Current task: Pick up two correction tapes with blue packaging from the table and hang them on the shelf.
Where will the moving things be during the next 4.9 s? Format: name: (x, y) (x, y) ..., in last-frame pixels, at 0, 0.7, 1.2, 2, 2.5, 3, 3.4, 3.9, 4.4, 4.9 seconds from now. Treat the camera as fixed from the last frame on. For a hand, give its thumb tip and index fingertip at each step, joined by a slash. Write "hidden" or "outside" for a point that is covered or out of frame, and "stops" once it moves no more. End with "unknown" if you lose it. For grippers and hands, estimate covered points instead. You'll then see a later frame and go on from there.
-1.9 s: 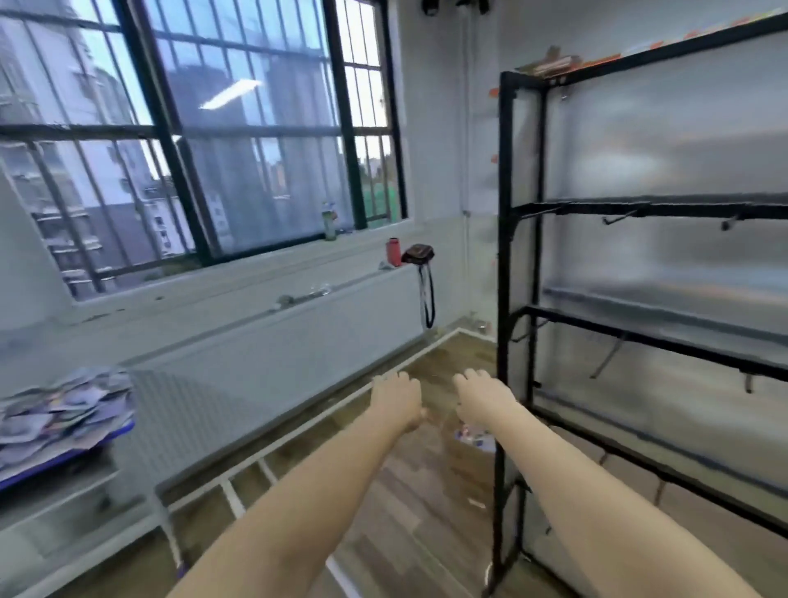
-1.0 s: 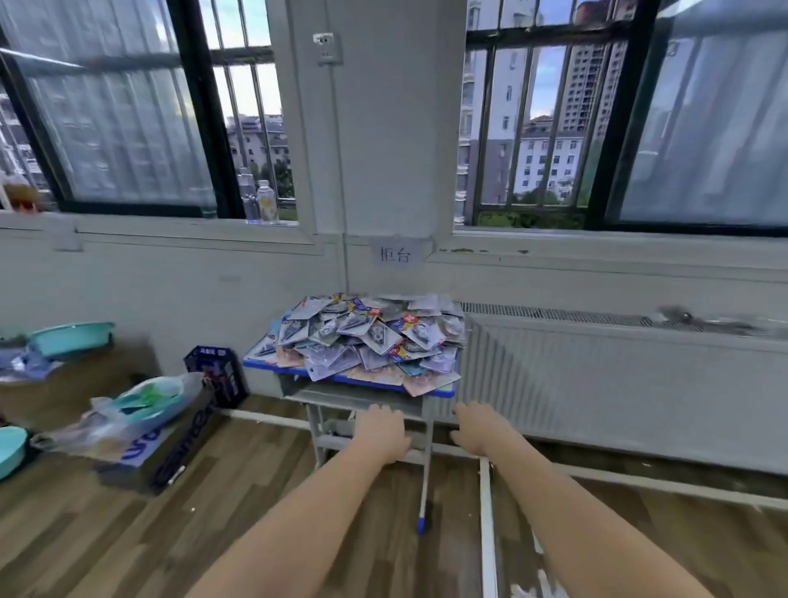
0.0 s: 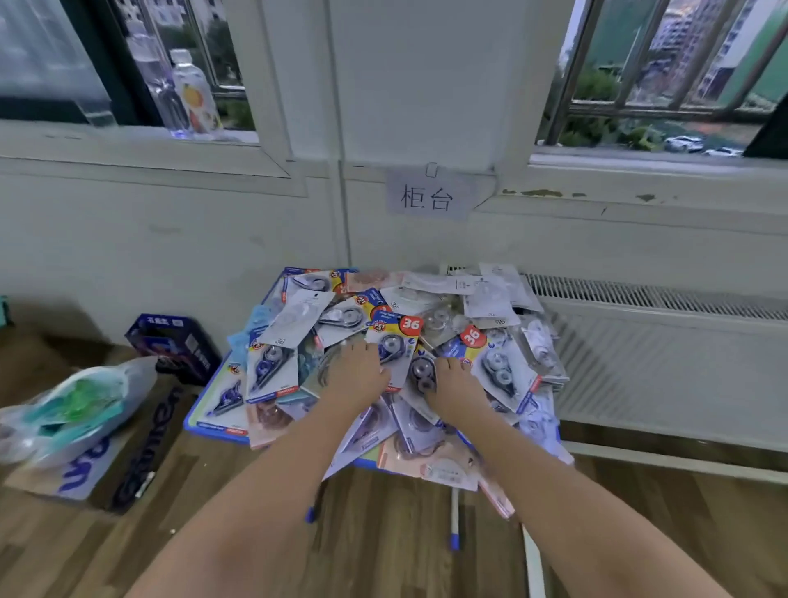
blue-carded correction tape with blue dispenser: (392, 344) (394, 344) (400, 337) (384, 311) (443, 297) hidden hidden hidden hidden hidden
blue-carded correction tape with grey dispenser: (421, 376) (420, 371) (428, 364) (446, 312) (546, 336) hidden hidden hidden hidden hidden
left hand: (385, 364)/(370, 351) (391, 359)/(371, 337) (405, 346)/(381, 331) (390, 333)/(384, 311) (431, 326)/(438, 307) unknown
right hand: (432, 382)/(439, 362) (410, 373)/(434, 356) (412, 367)/(442, 356) (448, 317)/(452, 311) (550, 372)/(555, 353) unknown

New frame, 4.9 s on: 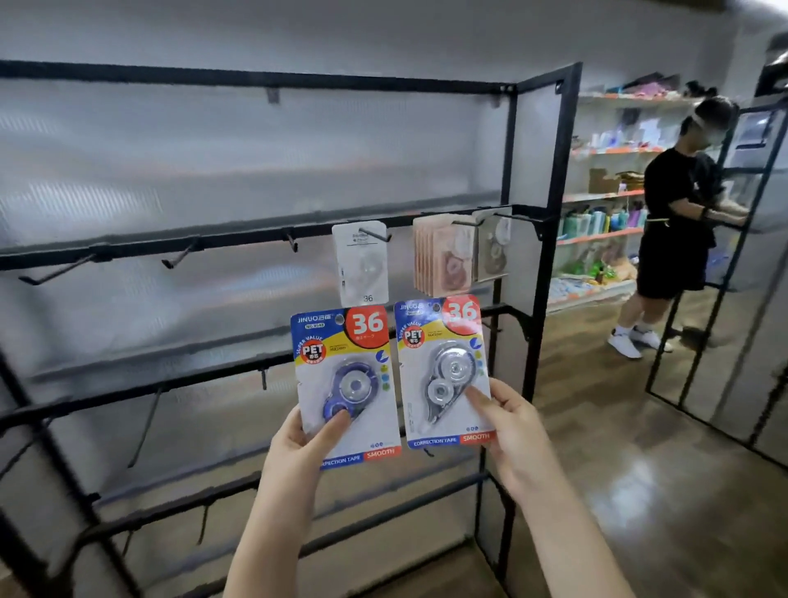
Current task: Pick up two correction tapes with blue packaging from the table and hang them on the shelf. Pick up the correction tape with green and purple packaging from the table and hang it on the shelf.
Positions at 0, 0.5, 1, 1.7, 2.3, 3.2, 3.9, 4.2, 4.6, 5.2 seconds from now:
blue-carded correction tape with blue dispenser: (346, 386) (288, 350) (239, 344) (181, 317) (185, 314) (211, 283) hidden hidden hidden hidden
blue-carded correction tape with grey dispenser: (445, 371) (358, 303) (309, 290) (290, 271) (288, 266) (288, 266) hidden hidden hidden hidden
left hand: (365, 416)/(346, 393) (312, 370)/(287, 361) (248, 371)/(239, 357) (191, 341)/(179, 332) (190, 338)/(187, 327) (219, 310)/(220, 326) outside unknown
right hand: (463, 388)/(456, 380) (372, 320)/(365, 318) (329, 304)/(322, 302) (295, 317)/(300, 329) (218, 374)/(216, 373) (269, 362)/(268, 358) outside unknown

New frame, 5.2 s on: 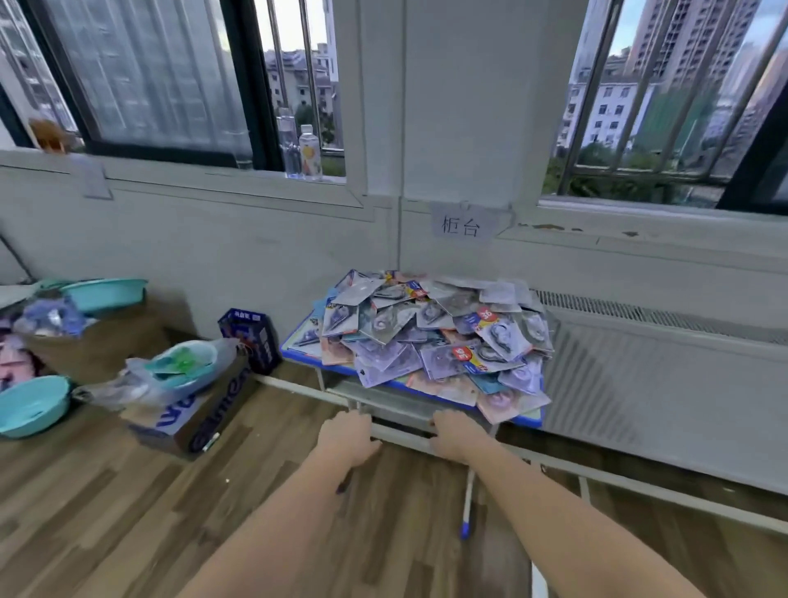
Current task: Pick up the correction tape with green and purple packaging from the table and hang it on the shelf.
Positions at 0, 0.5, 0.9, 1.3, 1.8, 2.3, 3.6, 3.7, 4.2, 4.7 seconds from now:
green correction tape pack: (387, 323) (387, 323) (387, 323) (394, 318) (395, 320) (385, 339) (333, 312) (345, 308) (460, 272) hidden
purple correction tape pack: (382, 353) (382, 353) (382, 353) (389, 355) (393, 357) (400, 360) (350, 321) (359, 317) (491, 302) hidden
left hand: (382, 437)/(366, 427) (353, 346)/(350, 351) (380, 328)/(372, 318) (397, 333)/(381, 308) (401, 334)/(380, 309) (394, 344)/(368, 336) (341, 335)/(338, 323) (351, 331)/(348, 319) (444, 292)/(448, 284) unknown
right hand: (432, 435)/(433, 421) (395, 360)/(395, 360) (402, 354)/(405, 357) (406, 350)/(407, 353) (410, 355)/(404, 355) (413, 373)/(406, 366) (354, 360)/(360, 351) (358, 346)/(367, 336) (494, 353)/(504, 341) unknown

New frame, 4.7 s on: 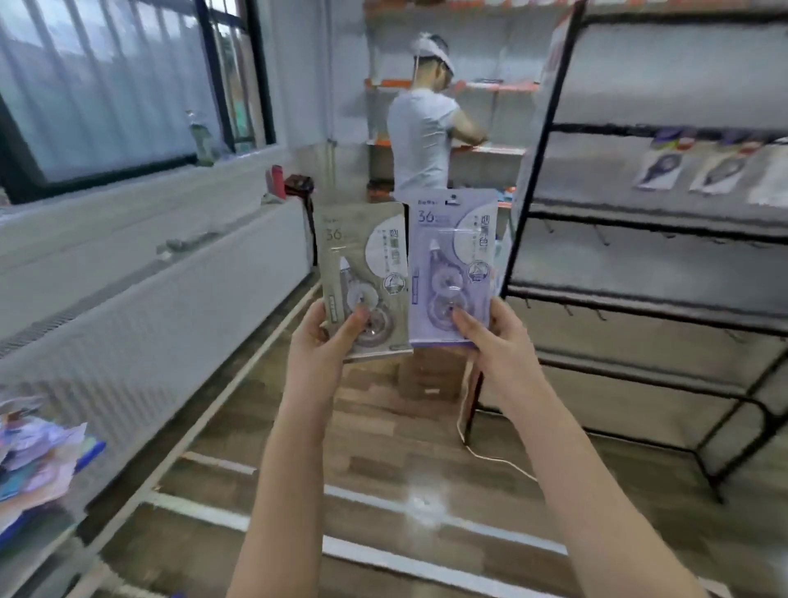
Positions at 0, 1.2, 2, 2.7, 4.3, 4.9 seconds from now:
green correction tape pack: (364, 280) (723, 212) outside outside outside hidden
purple correction tape pack: (452, 266) (776, 237) outside outside outside (634, 183)
left hand: (370, 307)/(363, 296) (714, 230)/(713, 225) outside outside (761, 229)/(752, 229) (599, 210)/(590, 207)
right hand: (441, 311)/(449, 291) (770, 253)/(771, 248) outside outside outside (654, 194)/(658, 192)

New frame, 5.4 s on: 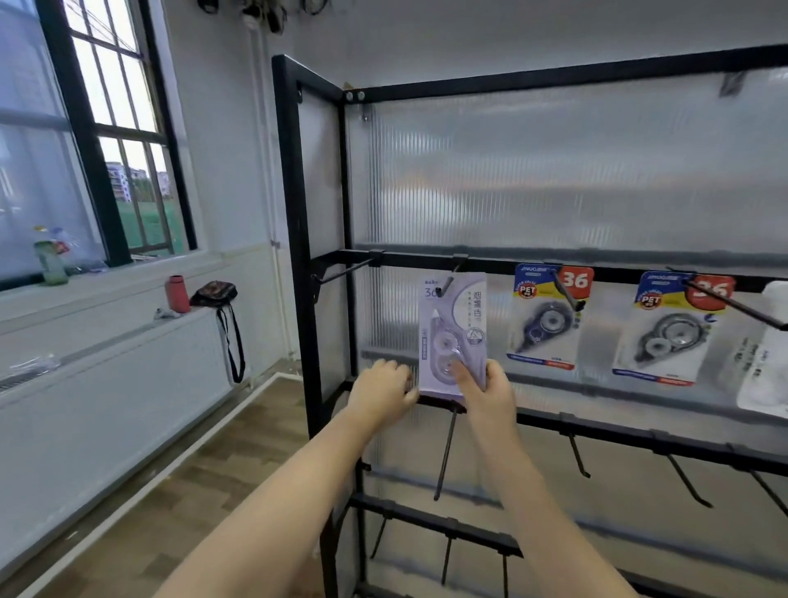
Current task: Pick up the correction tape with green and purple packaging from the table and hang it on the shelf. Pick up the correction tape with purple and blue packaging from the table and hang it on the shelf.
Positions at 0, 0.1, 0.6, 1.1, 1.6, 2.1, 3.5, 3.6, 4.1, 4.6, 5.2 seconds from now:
purple correction tape pack: (452, 334) (454, 321) (438, 310) stops
left hand: (418, 383)/(403, 375) (422, 374)/(406, 367) (398, 376)/(391, 372) (30, 528)/(24, 509) unknown
right hand: (450, 358)/(454, 372) (451, 341)/(455, 351) (417, 378)/(416, 375) (78, 524)/(91, 495) unknown

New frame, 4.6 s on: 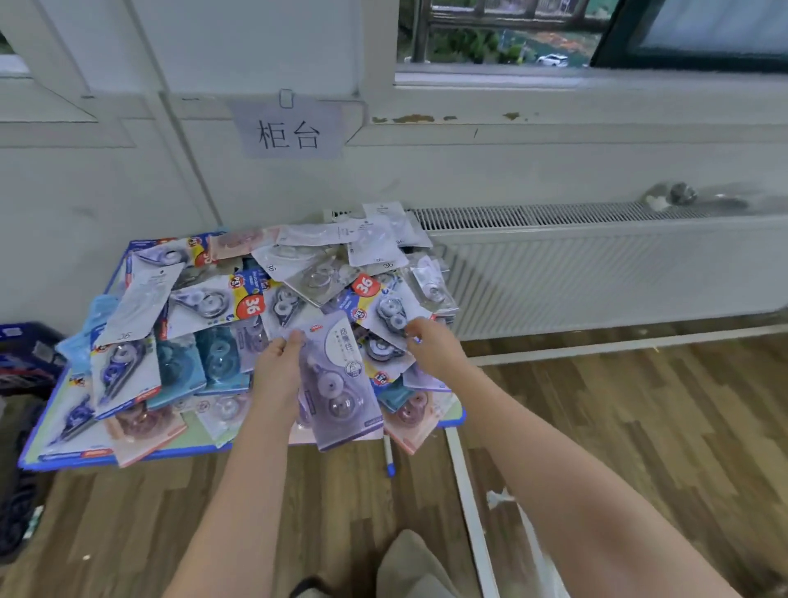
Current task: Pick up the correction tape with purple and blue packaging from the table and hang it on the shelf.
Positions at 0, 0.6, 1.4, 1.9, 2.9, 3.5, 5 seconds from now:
second purple correction tape pack: (336, 380) (340, 368) (329, 330) (756, 507) hidden hidden hidden
second blue-carded correction tape with grey dispenser: (387, 309) (379, 314) (399, 307) outside hidden hidden hidden
left hand: (297, 326)/(306, 344) (296, 334)/(310, 332) (304, 268)/(307, 266) outside unknown
right hand: (412, 337)/(409, 326) (381, 320)/(401, 295) (398, 296)/(400, 293) outside unknown

